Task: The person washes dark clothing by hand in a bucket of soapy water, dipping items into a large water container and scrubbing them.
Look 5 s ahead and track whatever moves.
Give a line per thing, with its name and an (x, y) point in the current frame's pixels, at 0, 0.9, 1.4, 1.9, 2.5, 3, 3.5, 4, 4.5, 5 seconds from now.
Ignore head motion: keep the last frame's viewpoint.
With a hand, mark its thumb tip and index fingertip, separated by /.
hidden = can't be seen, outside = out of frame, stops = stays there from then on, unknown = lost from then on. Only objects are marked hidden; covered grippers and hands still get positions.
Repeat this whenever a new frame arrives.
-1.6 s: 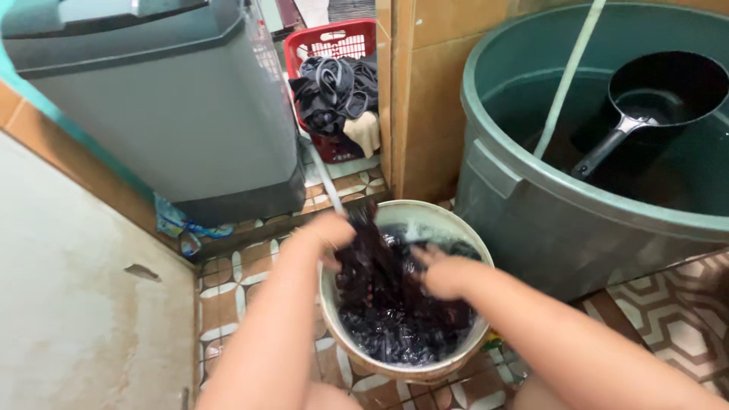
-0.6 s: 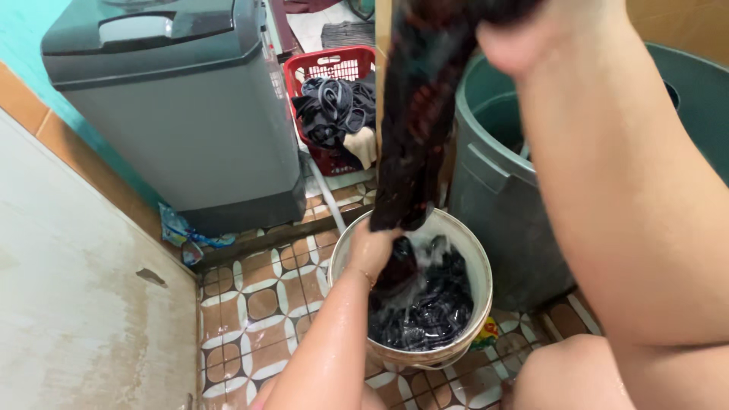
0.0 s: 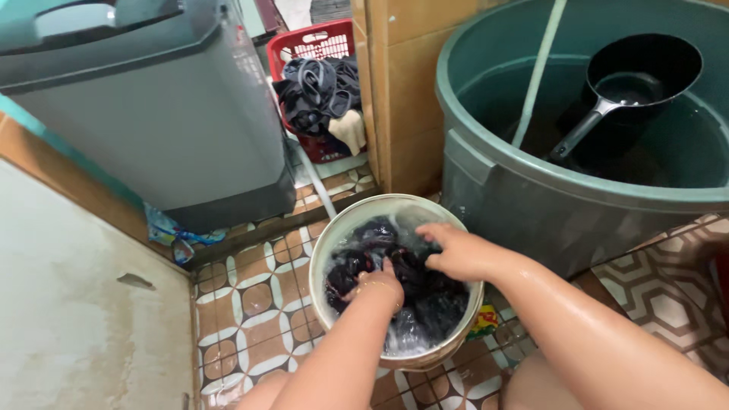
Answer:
black garment with reddish pattern: (382, 271) (384, 227) (395, 171) (370, 277) (399, 236) (446, 267) outside hidden hidden hidden
left hand: (397, 306)/(384, 256) (381, 174)/(383, 154) (355, 36)/(332, 14) (335, 229)/(383, 243) (389, 241)/(374, 209) (444, 303)/(448, 267) outside (444, 199)/(447, 197) (322, 196)/(318, 192) (373, 246)/(336, 190)
right hand: (430, 261)/(418, 233) (419, 242)/(428, 168) (396, 214)/(403, 193) (363, 300)/(361, 283) (407, 206)/(393, 216) (437, 247)/(432, 252) outside (599, 305)/(557, 281) (376, 284)/(375, 260) (383, 187)/(380, 185)

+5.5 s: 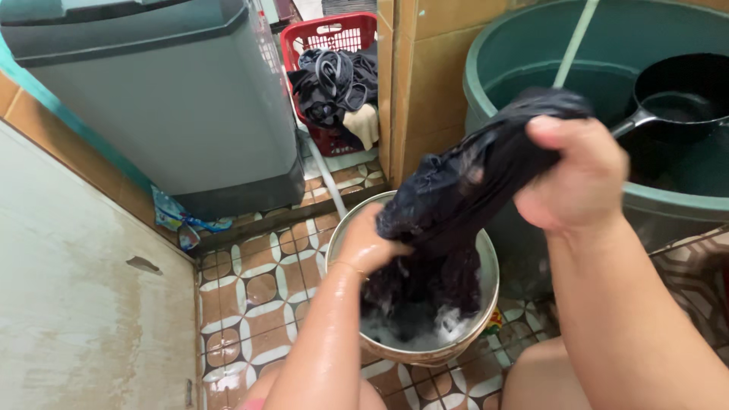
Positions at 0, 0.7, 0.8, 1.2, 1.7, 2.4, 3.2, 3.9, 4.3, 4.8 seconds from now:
dark navy garment with gold pattern: (456, 194) (402, 293) (404, 291) (402, 282) (411, 174) (380, 275) (366, 203) (393, 223) (406, 230) (436, 279)
left hand: (408, 248)/(396, 214) (396, 283)/(383, 252) (396, 277)/(385, 261) (396, 245)/(384, 233) (405, 101)/(394, 88) (348, 216)/(405, 220) (316, 192)/(341, 168) (388, 223)/(392, 212) (394, 217)/(407, 222) (448, 263)/(438, 235)
right hand: (529, 134)/(504, 126) (423, 302)/(417, 274) (419, 299)/(416, 274) (417, 288)/(420, 270) (395, 269)/(388, 238) (374, 290)/(383, 259) (416, 244)/(445, 169) (432, 275)/(398, 254) (463, 201)/(404, 202) (401, 245)/(411, 228)

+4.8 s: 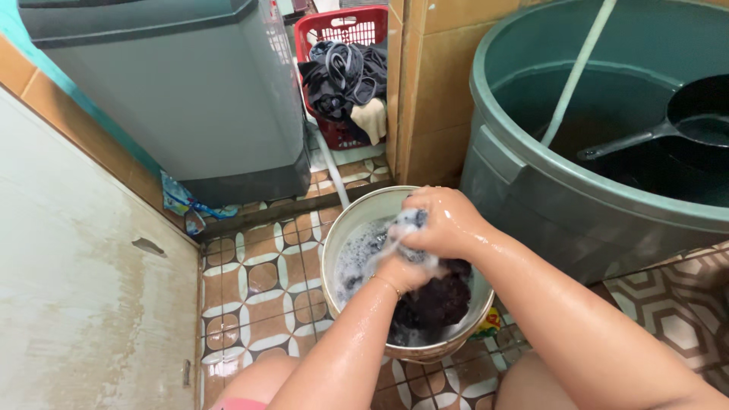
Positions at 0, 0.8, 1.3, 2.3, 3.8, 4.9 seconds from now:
dark navy garment with gold pattern: (431, 273) (444, 155) (479, 131) outside hidden hidden
plain black garment: hidden hidden hidden hidden (421, 212) (377, 259)
left hand: (445, 258)/(436, 229) (456, 247)/(408, 168) (458, 253)/(416, 188) outside (402, 235)/(380, 189) (377, 212)/(360, 213)
right hand: (396, 238)/(407, 222) (439, 204)/(440, 153) (475, 185)/(465, 124) outside (427, 170)/(415, 164) (445, 195)/(444, 183)

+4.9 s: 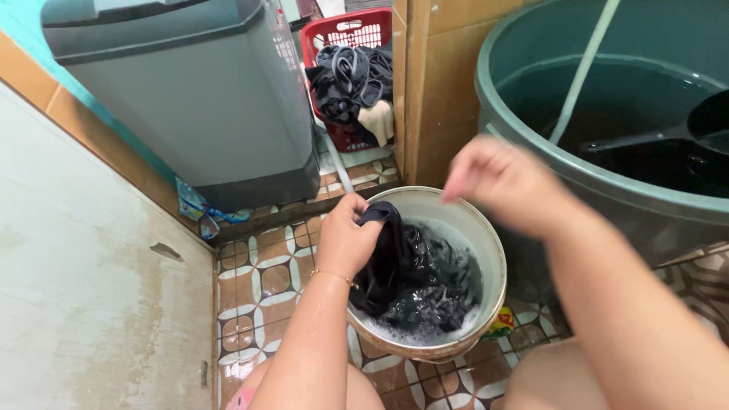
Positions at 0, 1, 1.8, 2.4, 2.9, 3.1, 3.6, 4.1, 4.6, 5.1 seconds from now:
plain black garment: (385, 260) (408, 253) (414, 277) (410, 272) (396, 179) (414, 115) (425, 219) (425, 230) (451, 269) (469, 254)
left hand: (384, 214)/(368, 215) (377, 211)/(383, 219) (406, 271)/(399, 253) (388, 234)/(390, 229) (429, 215)/(394, 162) (432, 215)/(413, 186) (434, 225)/(385, 154) (385, 181)/(434, 203) (450, 258)/(464, 267) (508, 282)/(491, 253)
right hand: (449, 196)/(449, 184) (449, 196)/(448, 195) (417, 268)/(412, 248) (424, 244)/(409, 214) (406, 152)/(396, 122) (455, 50)/(466, 2) (419, 249)/(423, 186) (418, 238)/(423, 200) (427, 220)/(422, 211) (460, 230)/(470, 224)

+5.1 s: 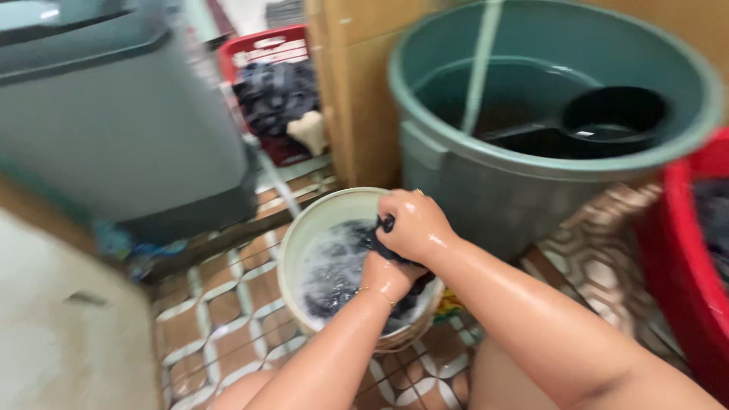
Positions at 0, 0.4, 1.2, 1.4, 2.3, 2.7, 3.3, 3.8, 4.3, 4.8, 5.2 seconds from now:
plain black garment: (396, 248) outside hidden hidden hidden hidden hidden hidden hidden hidden hidden
dark gray striped garment: hidden hidden (386, 318) (360, 297) (367, 216) (327, 232) (361, 275) (356, 247) (363, 284) (354, 276) (317, 224)
left hand: (435, 266)/(416, 243) (541, 204)/(498, 176) (308, 214)/(301, 213) (329, 223)/(313, 220) (376, 275)/(329, 209) (313, 206)/(290, 195) (364, 245)/(349, 219) (284, 225)/(275, 203) (351, 275)/(345, 261) (332, 264)/(329, 263) (298, 169)/(271, 143)
right hand: (384, 227)/(391, 220) (686, 132)/(726, 115) (382, 331)/(369, 304) (350, 279)/(342, 258) (368, 163)/(385, 151) (372, 258)/(342, 193) (346, 202)/(348, 194) (380, 196)/(373, 162) (342, 272)/(344, 269) (349, 255)/(347, 252) (312, 193)/(299, 164)

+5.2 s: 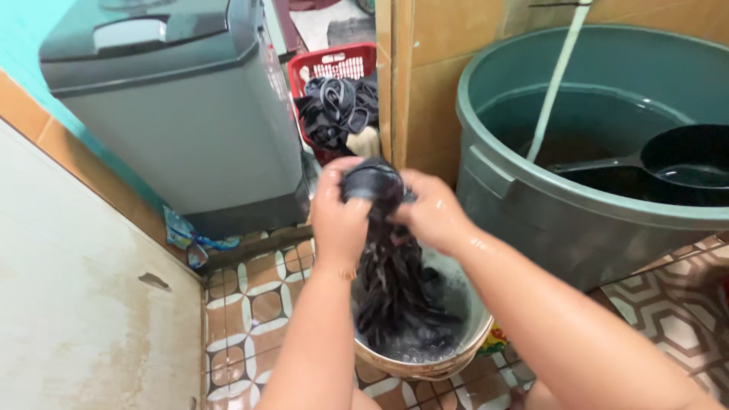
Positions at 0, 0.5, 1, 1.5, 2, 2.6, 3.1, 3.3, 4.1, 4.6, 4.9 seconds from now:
dark gray striped garment: (385, 251) (402, 161) (418, 252) (400, 280) (376, 243) (391, 242) (430, 304) (435, 310) outside hidden hidden
left hand: (376, 193)/(352, 165) (384, 242)/(364, 212) (413, 258)/(391, 215) (378, 221)/(415, 234) (379, 224)/(381, 221) (389, 249)/(404, 228) (448, 291)/(451, 302) (457, 301)/(450, 295) outside (349, 220)/(345, 217) (353, 221)/(347, 217)
right hand: (385, 218)/(375, 187) (475, 72)/(470, 29) (407, 290)/(424, 218) (397, 296)/(407, 247) (406, 271)/(411, 208) (440, 256)/(404, 250) (422, 248)/(419, 224) (420, 254)/(426, 235) outside (420, 318)/(405, 280) (379, 334)/(391, 306)

